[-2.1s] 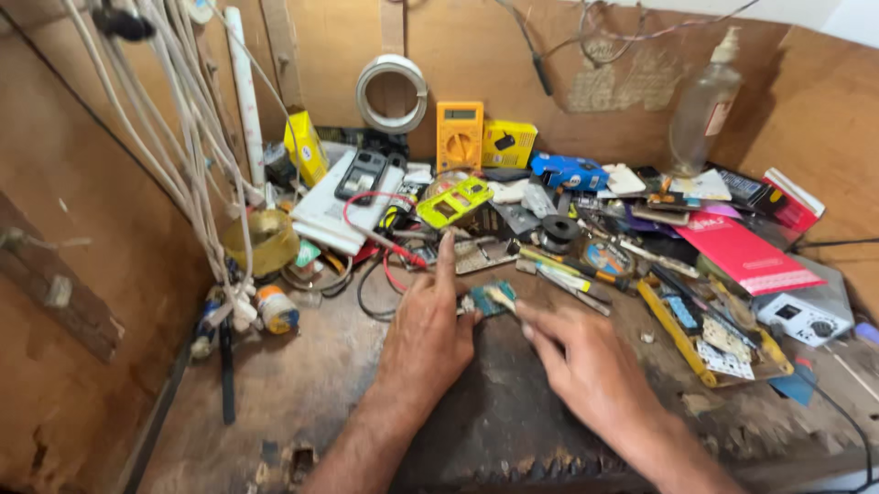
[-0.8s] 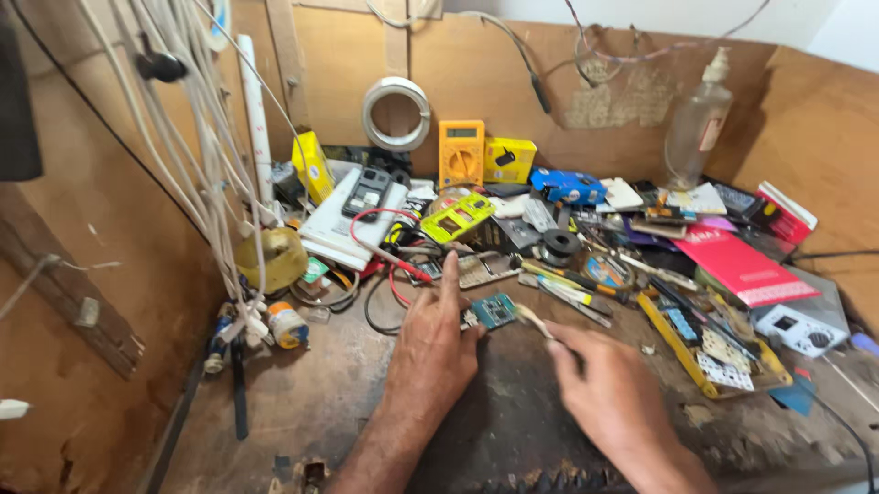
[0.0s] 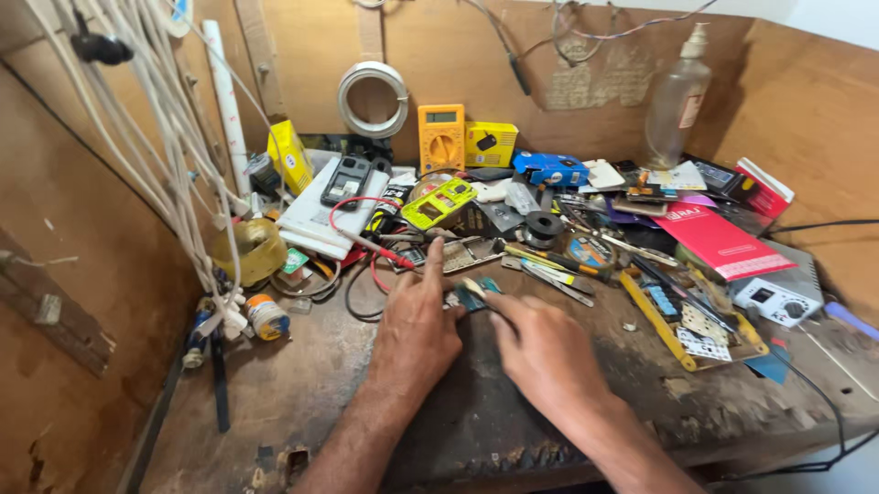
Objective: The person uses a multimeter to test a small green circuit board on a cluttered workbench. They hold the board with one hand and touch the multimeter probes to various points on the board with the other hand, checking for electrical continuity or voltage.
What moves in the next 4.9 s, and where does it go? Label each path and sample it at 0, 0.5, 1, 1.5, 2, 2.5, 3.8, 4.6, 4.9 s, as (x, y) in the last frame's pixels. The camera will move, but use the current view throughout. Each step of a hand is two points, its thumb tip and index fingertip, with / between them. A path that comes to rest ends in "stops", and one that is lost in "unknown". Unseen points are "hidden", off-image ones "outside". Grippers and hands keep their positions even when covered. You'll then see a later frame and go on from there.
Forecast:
green and white toothbrush: (486, 301) (535, 304) (500, 303) (539, 321) (496, 297) (484, 286) (500, 295) (496, 272) (493, 292)
left hand: (459, 310)/(435, 233) (463, 306)/(440, 233) (460, 305)/(437, 239) (456, 308)/(449, 244) (457, 305)/(441, 244) (454, 305)/(443, 250) stops
right hand: (500, 324)/(496, 304) (534, 316)/(530, 292) (509, 327)/(494, 290) (546, 338)/(545, 317) (514, 330)/(500, 295) (486, 318)/(478, 290) (513, 312)/(505, 285) (509, 296)/(499, 273) (517, 322)/(504, 296)

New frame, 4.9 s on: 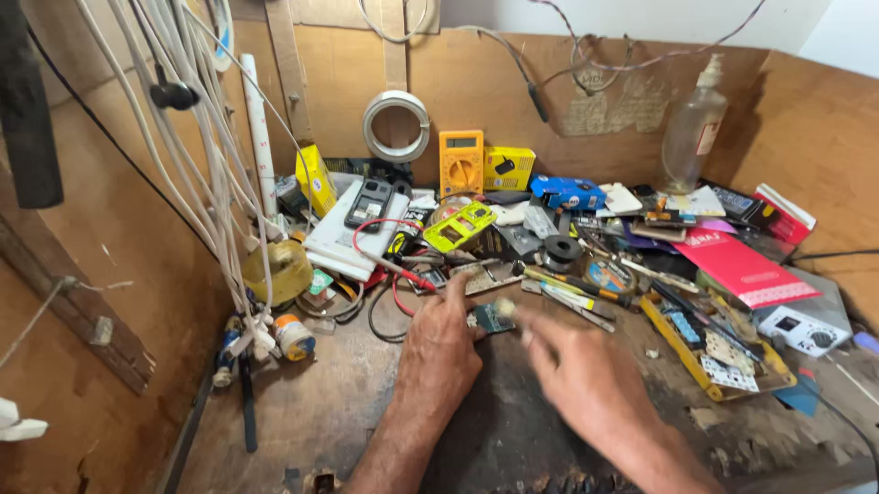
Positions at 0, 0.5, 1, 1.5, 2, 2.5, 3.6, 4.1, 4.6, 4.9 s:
green and white toothbrush: (512, 313) (503, 306) (509, 326) (510, 315) (523, 316) (521, 314) (522, 339) (498, 306) (524, 323) (495, 303)
right hand: (537, 343)/(524, 317) (516, 337)/(509, 311) (511, 347)/(502, 317) (522, 345)/(510, 309) (535, 350)/(525, 317) (531, 344)/(527, 319) (517, 341)/(505, 312) (511, 334)/(508, 318) (532, 340)/(525, 311) (508, 325)/(493, 297)

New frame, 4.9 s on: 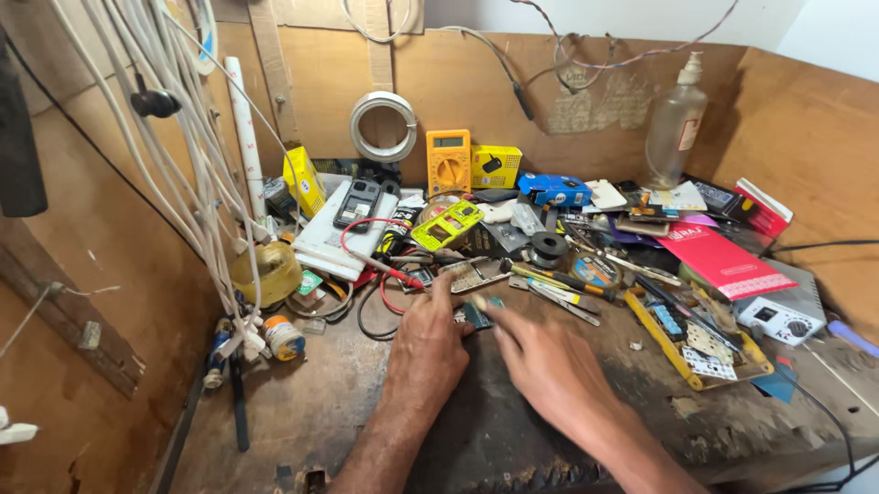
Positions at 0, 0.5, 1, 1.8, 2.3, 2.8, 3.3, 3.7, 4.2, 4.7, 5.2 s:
green and white toothbrush: (486, 307) (487, 310) (528, 318) (499, 306) (495, 306) (506, 314) (487, 310) (506, 322) (500, 310) (498, 323) (509, 309)
right hand: (498, 329)/(484, 301) (499, 334)/(490, 305) (514, 318)/(517, 288) (510, 336)/(506, 315) (511, 337)/(506, 312) (504, 333)/(496, 303) (499, 339)/(491, 306) (508, 337)/(501, 311) (512, 343)/(509, 317) (508, 344)/(500, 311) (513, 341)/(510, 316)

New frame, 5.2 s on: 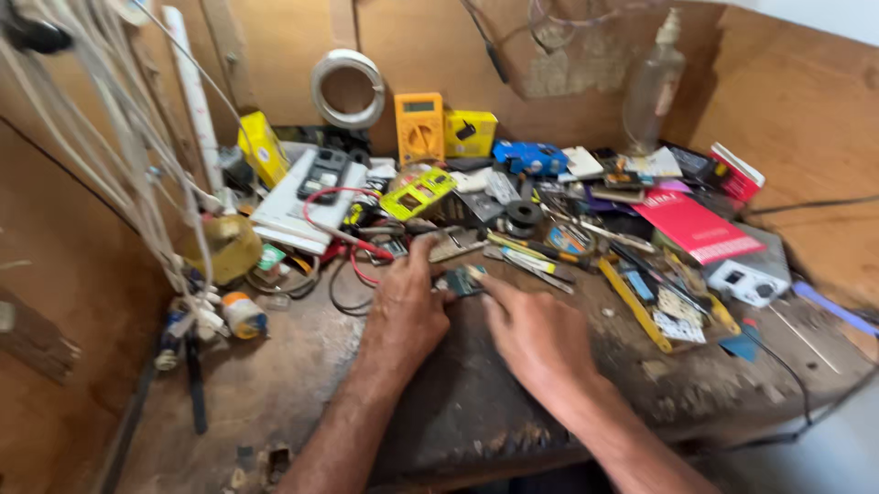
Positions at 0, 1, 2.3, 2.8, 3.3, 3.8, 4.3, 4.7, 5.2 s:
green and white toothbrush: (479, 277) (457, 280) (453, 290) (459, 268) (485, 288) (474, 291) (494, 287) (486, 256) (478, 282)
right hand: (484, 309)/(481, 284) (475, 309)/(470, 284) (464, 302)/(457, 273) (466, 298)/(460, 274) (495, 315)/(490, 289) (483, 309)/(476, 278) (495, 298)/(492, 271) (490, 280)/(488, 263) (483, 305)/(480, 280)

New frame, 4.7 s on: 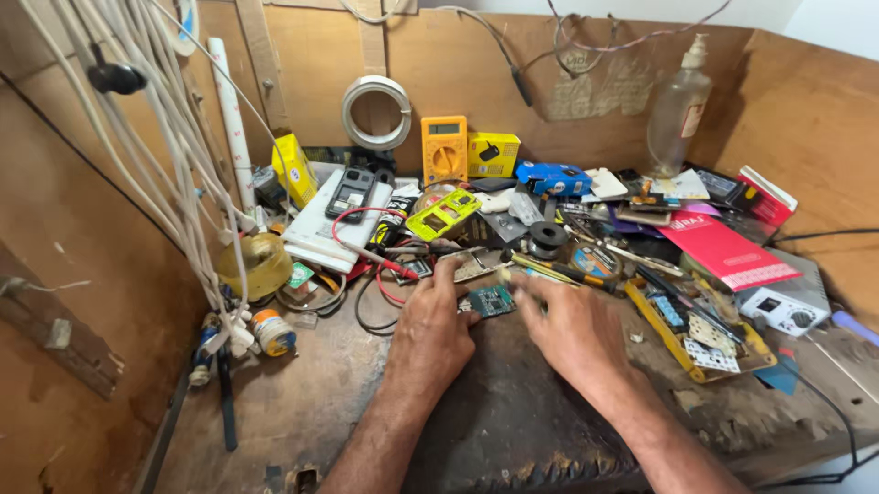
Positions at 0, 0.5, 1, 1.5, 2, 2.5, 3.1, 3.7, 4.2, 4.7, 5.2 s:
green and white toothbrush: (511, 281) (498, 311) (502, 312) (490, 309) (500, 306) (504, 327) (503, 330) (561, 289) (574, 311) stops
red multimeter probe: (387, 262) (387, 262) (387, 262) (387, 262) (387, 262) (387, 262) (387, 262) (387, 262) (422, 267) (410, 217) (433, 249)
black multimeter probe: hidden hidden hidden hidden hidden hidden hidden (406, 250) (435, 261) (463, 271) (490, 281)
left hand: (472, 319)/(458, 261) (473, 318)/(457, 262) (469, 318)/(455, 261) (471, 317)/(456, 264) (472, 323)/(456, 264) (469, 321)/(455, 266) (468, 319)/(456, 262) (452, 293)/(451, 272) (400, 274)/(404, 260) (387, 216)/(398, 208) (437, 282)/(445, 248)
right hand: (515, 305)/(513, 288) (508, 331)/(505, 305) (505, 333)/(501, 304) (501, 331)/(487, 296) (506, 325)/(499, 295) (512, 343)/(498, 310) (511, 344)/(497, 307) (557, 291)/(587, 274) (550, 295)/(576, 279) (551, 290)/(568, 271) (487, 292)/(487, 292)

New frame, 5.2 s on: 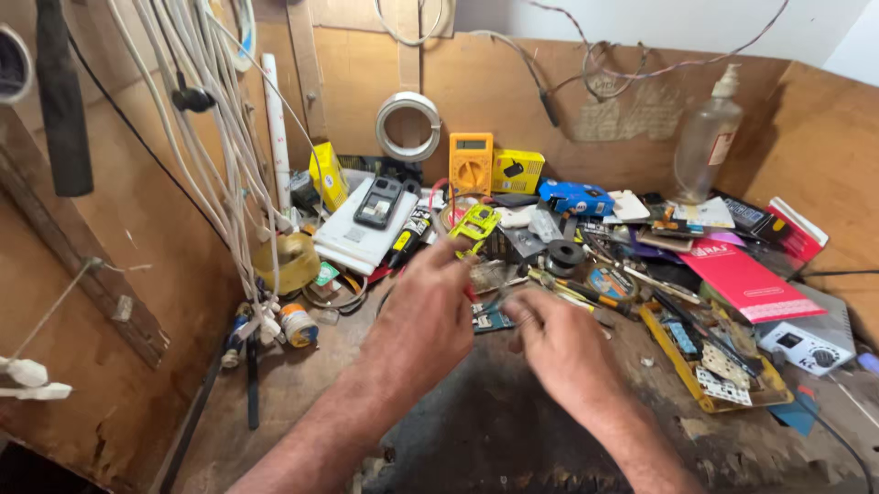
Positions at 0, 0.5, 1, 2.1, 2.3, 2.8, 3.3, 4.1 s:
red multimeter probe: (457, 261) (418, 250) (450, 276) (479, 269) (375, 228) (472, 258) (529, 269) (459, 275)
black multimeter probe: (511, 295) (550, 263) (538, 268) (472, 121) (547, 169) (573, 270) (534, 139) (545, 273)
yellow-green phone housing: (474, 229) (486, 245) stops
left hand: (459, 292)/(469, 260) (437, 276)/(391, 234) (471, 280)/(471, 275) (499, 271)/(505, 253) (403, 236)/(392, 212) (482, 274)/(475, 270) (534, 311)/(526, 298) (463, 282)/(458, 275)
right hand: (507, 305)/(507, 306) (559, 258)/(550, 267) (518, 279)/(513, 278) (459, 182)/(444, 164) (529, 221)/(521, 227) (542, 290)/(548, 296) (527, 171)/(524, 188) (547, 299)/(553, 311)

